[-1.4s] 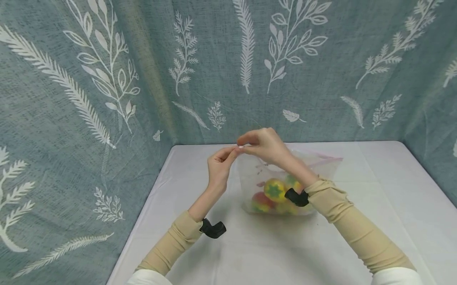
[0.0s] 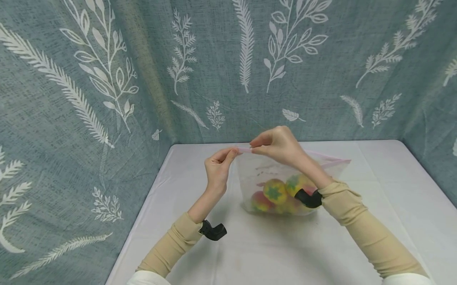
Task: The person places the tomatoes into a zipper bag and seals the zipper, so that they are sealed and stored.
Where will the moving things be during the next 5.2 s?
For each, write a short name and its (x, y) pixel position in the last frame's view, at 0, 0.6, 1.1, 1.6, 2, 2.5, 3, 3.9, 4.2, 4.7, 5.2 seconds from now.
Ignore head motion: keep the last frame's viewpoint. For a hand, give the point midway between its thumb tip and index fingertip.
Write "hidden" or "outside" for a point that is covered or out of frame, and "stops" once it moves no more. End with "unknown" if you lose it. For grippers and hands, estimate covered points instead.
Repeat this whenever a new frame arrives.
left hand: (227, 149) (227, 149) (226, 149) (226, 149) (225, 148) (224, 148) (224, 148) (223, 149) (223, 149) (227, 150) (244, 180)
right hand: (242, 148) (249, 150) (258, 151) (265, 152) (275, 153) (285, 153) (298, 154) (324, 156) (330, 156) (324, 160) (300, 188)

